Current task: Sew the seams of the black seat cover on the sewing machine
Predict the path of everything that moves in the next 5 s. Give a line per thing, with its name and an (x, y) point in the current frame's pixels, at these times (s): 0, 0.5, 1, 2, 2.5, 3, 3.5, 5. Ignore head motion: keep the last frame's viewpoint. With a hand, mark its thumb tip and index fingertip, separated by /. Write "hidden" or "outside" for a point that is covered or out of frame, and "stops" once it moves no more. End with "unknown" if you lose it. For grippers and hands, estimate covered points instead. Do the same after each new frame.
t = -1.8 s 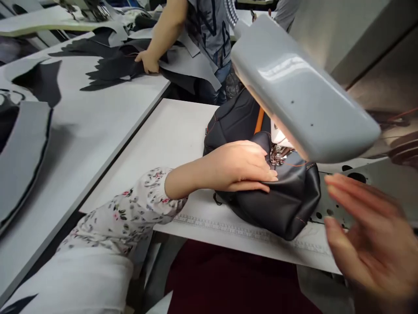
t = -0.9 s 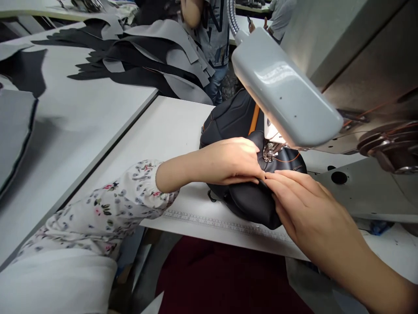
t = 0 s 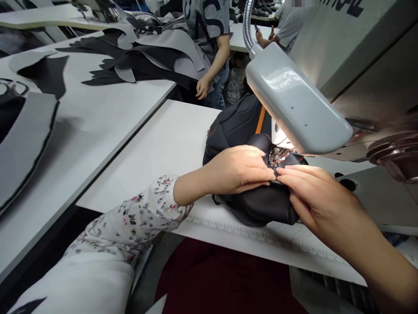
left hand: (271, 183)/(274, 181) (277, 182)/(273, 179) (278, 182)/(284, 177) (285, 165)/(277, 165) (287, 171)/(273, 170) (280, 186)/(266, 183) (251, 208)/(276, 188) (264, 182)/(276, 182)
right hand: (292, 190)/(278, 179) (321, 195)/(324, 175) unknown

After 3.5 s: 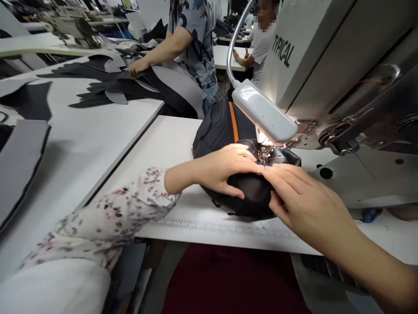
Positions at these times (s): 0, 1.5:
left hand: (249, 199)/(267, 179) (257, 176)/(266, 175)
right hand: (279, 193)/(267, 174) (287, 178)/(268, 163)

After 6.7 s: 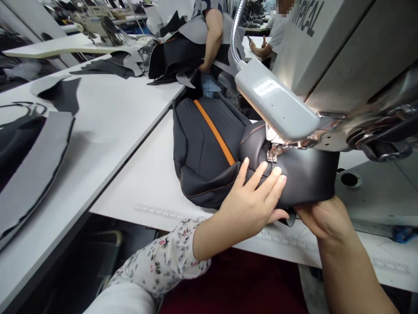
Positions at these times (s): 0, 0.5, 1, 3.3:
left hand: (290, 217)/(284, 180) (287, 206)/(287, 175) (286, 208)/(291, 170) (258, 195)/(268, 187)
right hand: (303, 174)/(292, 167) (299, 176)/(292, 172) (287, 197)/(280, 184) unknown

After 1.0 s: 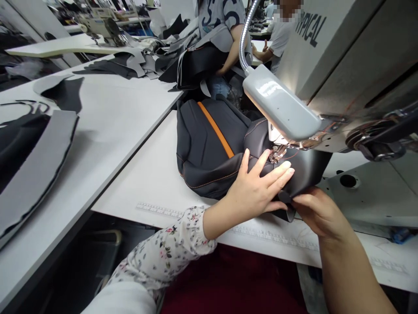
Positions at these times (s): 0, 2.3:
left hand: (287, 208)/(293, 171) (260, 195)/(269, 187)

